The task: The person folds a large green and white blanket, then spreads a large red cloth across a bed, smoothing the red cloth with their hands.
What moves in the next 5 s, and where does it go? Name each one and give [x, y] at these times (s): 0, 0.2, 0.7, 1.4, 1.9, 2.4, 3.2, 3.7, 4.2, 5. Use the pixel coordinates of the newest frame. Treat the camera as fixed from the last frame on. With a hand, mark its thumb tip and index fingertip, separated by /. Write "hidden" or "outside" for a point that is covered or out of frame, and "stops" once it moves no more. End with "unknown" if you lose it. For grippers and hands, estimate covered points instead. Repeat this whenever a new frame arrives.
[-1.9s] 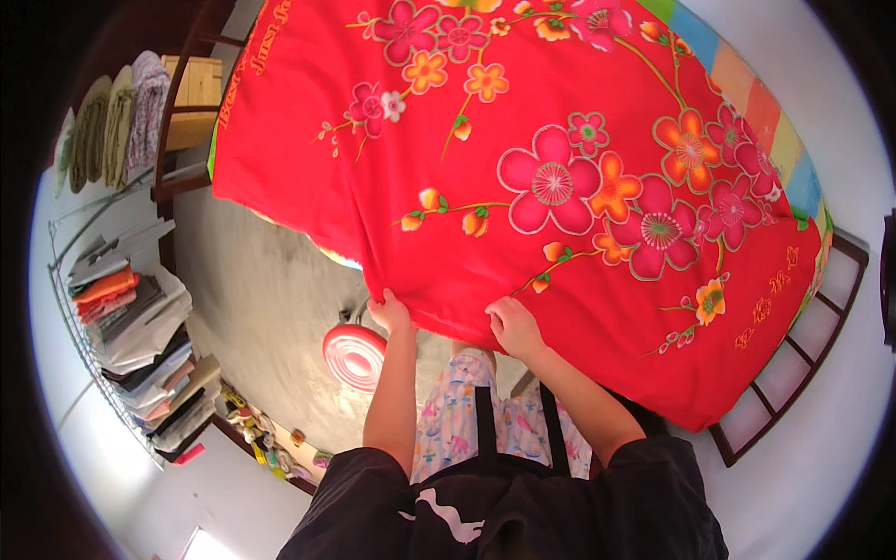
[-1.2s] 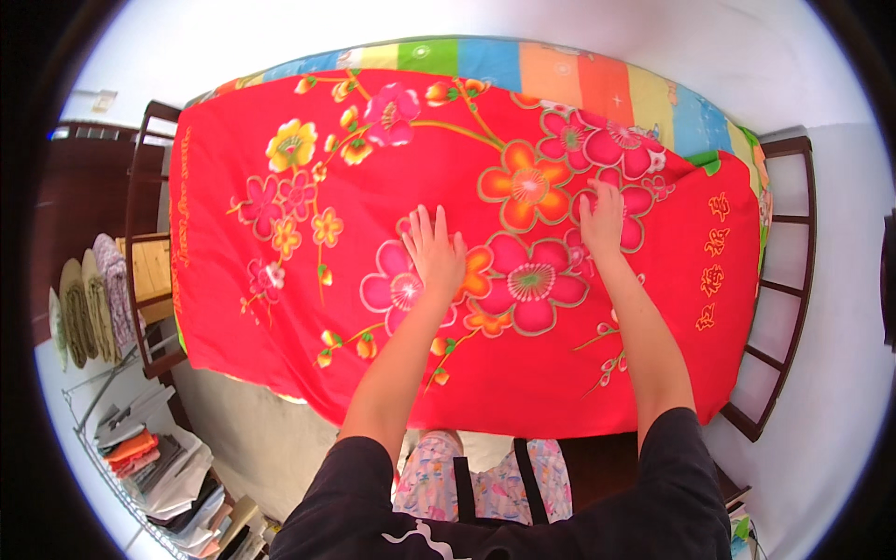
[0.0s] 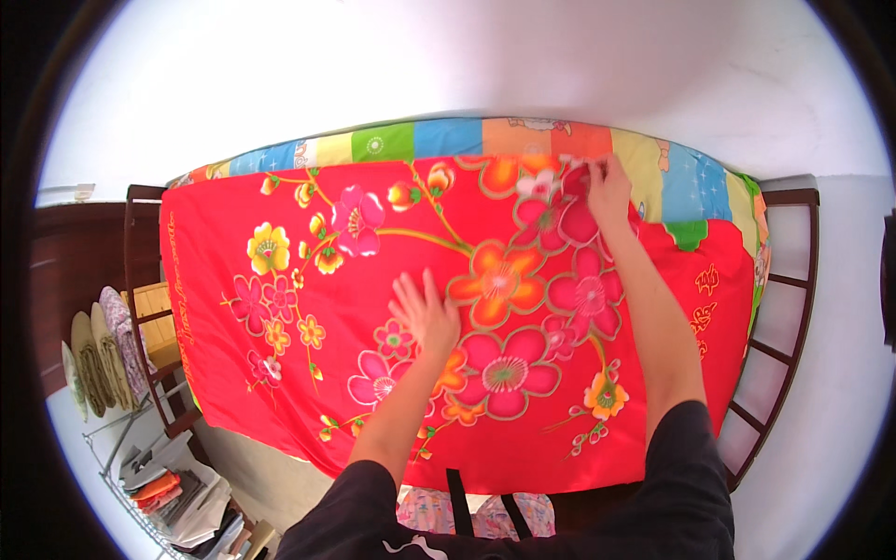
large red floral cloth: [413, 322] [410, 313] [422, 293] [447, 298] [445, 292] [434, 291] [456, 300] [555, 283] [541, 280] [553, 274]
left hand: [452, 293]/[431, 264] [486, 226]/[473, 194] [485, 224]/[471, 189] [473, 221]/[462, 185] [470, 226]/[458, 189] [486, 200]/[475, 168] [618, 209]/[628, 193] [610, 206]/[624, 188] stops
right hand: [596, 165]/[599, 166] [597, 148]/[602, 147] [579, 136]/[582, 133] [669, 208]/[674, 205] [645, 217]/[663, 203] [587, 274]/[607, 256] [575, 275]/[598, 258] [722, 260]/[725, 253] [722, 258]/[725, 245] [716, 196]/[730, 180]

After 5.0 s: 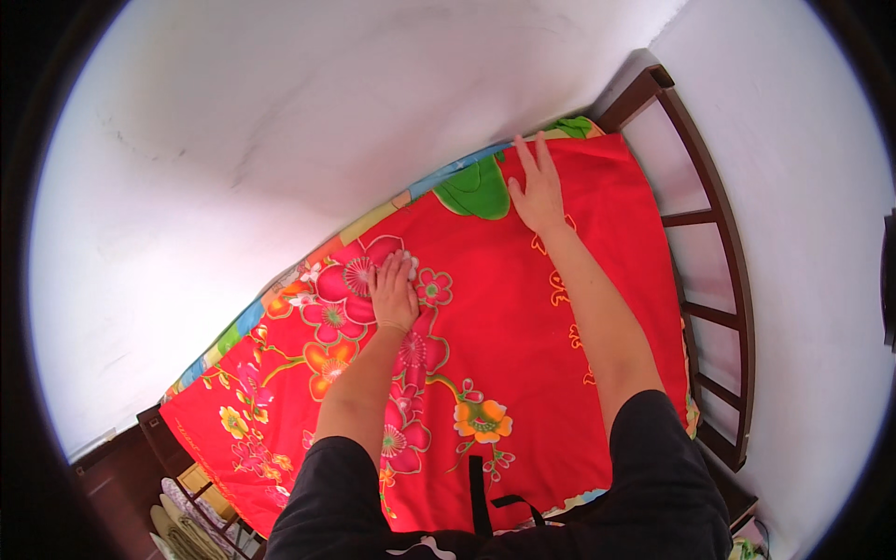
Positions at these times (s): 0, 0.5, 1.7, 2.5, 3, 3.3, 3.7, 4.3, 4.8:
large red floral cloth: [350, 395] [347, 404] [398, 446] [415, 464] [388, 461] [358, 445] [333, 421] [328, 428] [336, 400]
left hand: [409, 284]/[409, 259] [407, 285]/[407, 260] [503, 412]/[502, 393] [499, 403]/[498, 385] [521, 496]/[523, 478] [516, 517]/[512, 500] [497, 522]/[489, 507] [431, 513]/[408, 503] [346, 535]/[348, 535]
right hand: [513, 184]/[520, 152] [515, 324]/[523, 301] [543, 398]/[556, 378] [661, 427]/[666, 434] [692, 423]/[695, 426] [640, 440]/[640, 445] [586, 460]/[593, 461] [533, 485]/[544, 480] [382, 508]/[386, 510]

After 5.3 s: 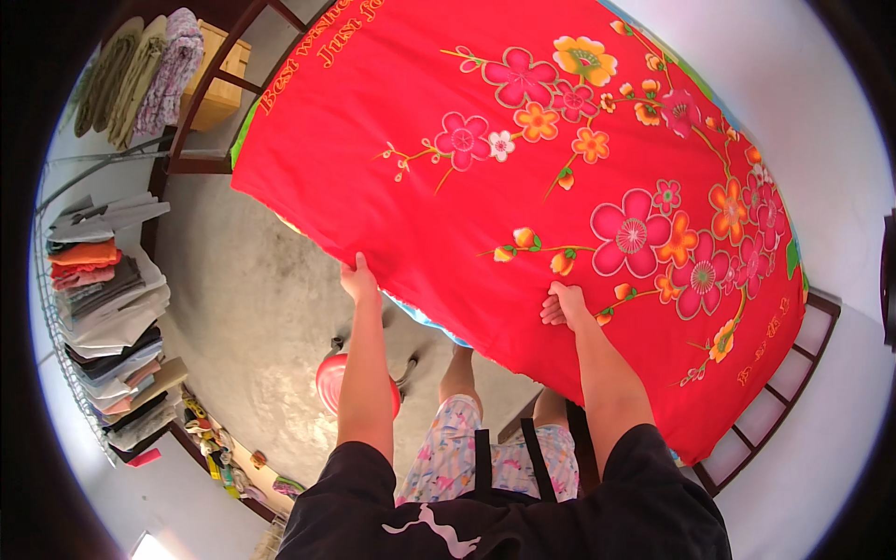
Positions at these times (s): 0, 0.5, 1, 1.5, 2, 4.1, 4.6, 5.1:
large red floral cloth: [648, 196] [652, 193] [649, 196] [652, 198] [661, 176] [644, 146] [628, 94] [614, 65]
left hand: [354, 254]/[351, 252] [397, 223]/[378, 207] [541, 116]/[545, 91] [539, 116]/[543, 90] [535, 126]/[531, 98] [419, 22]/[425, 5] [415, 32]/[425, 15] [417, 37]/[426, 19]
right hand: [549, 289]/[546, 304] [548, 292]/[544, 309] [535, 298]/[531, 318] [565, 235]/[558, 245] [657, 60]/[659, 61] [545, 179]/[567, 166] [533, 10]/[543, 2] outside

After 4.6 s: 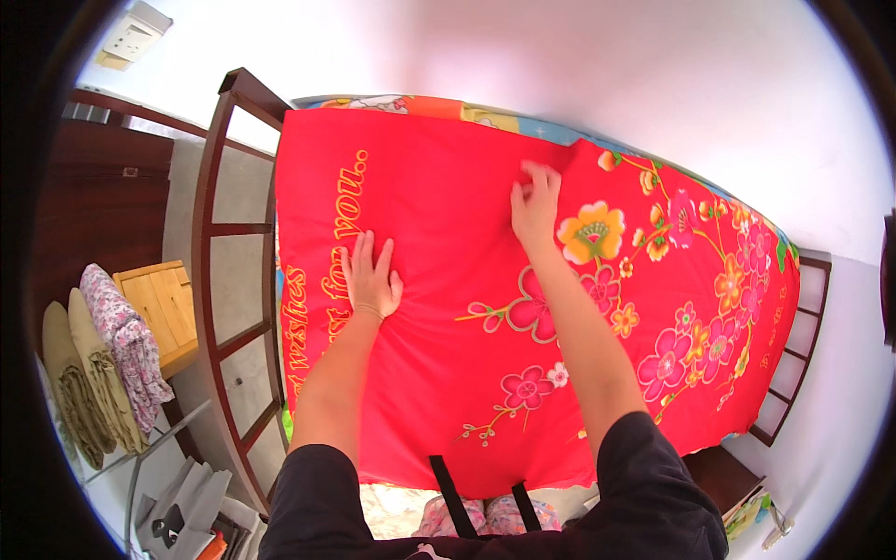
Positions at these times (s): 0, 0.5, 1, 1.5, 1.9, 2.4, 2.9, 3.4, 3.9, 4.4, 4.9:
large red floral cloth: [661, 311] [651, 302] [635, 296] [639, 306] [655, 311] [654, 305] [648, 303] [642, 314] [611, 369] [593, 403] [566, 432]
right hand: [516, 188]/[522, 170] [454, 112]/[462, 104] [359, 125]/[358, 118] [478, 273]/[488, 253] [470, 264]/[488, 245] [466, 268]/[486, 249] [468, 266]/[490, 246] [471, 249]/[489, 233] [427, 388]/[424, 366] [415, 484]/[403, 472] [412, 471]/[406, 466]

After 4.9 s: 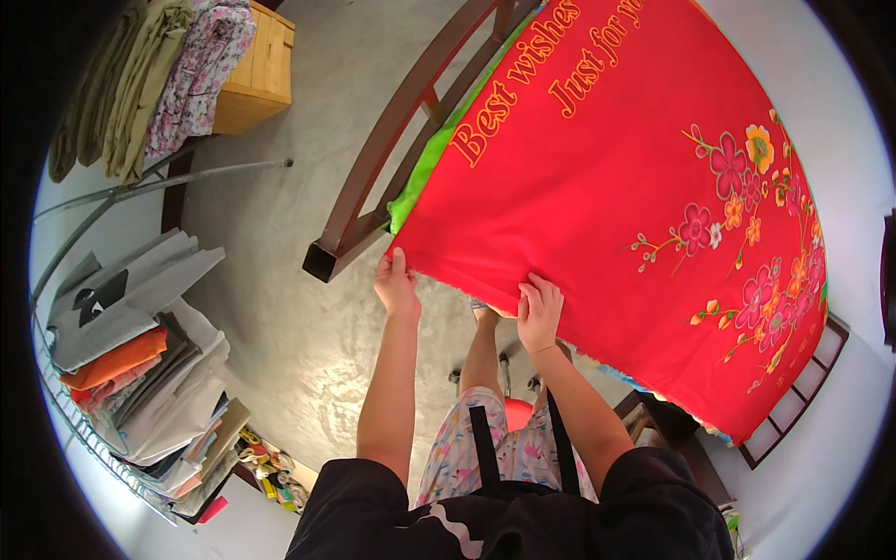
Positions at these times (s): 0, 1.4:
left hand: [396, 248]/[401, 251] [641, 350]/[620, 353]
right hand: [524, 298]/[525, 286] [675, 394]/[666, 394]

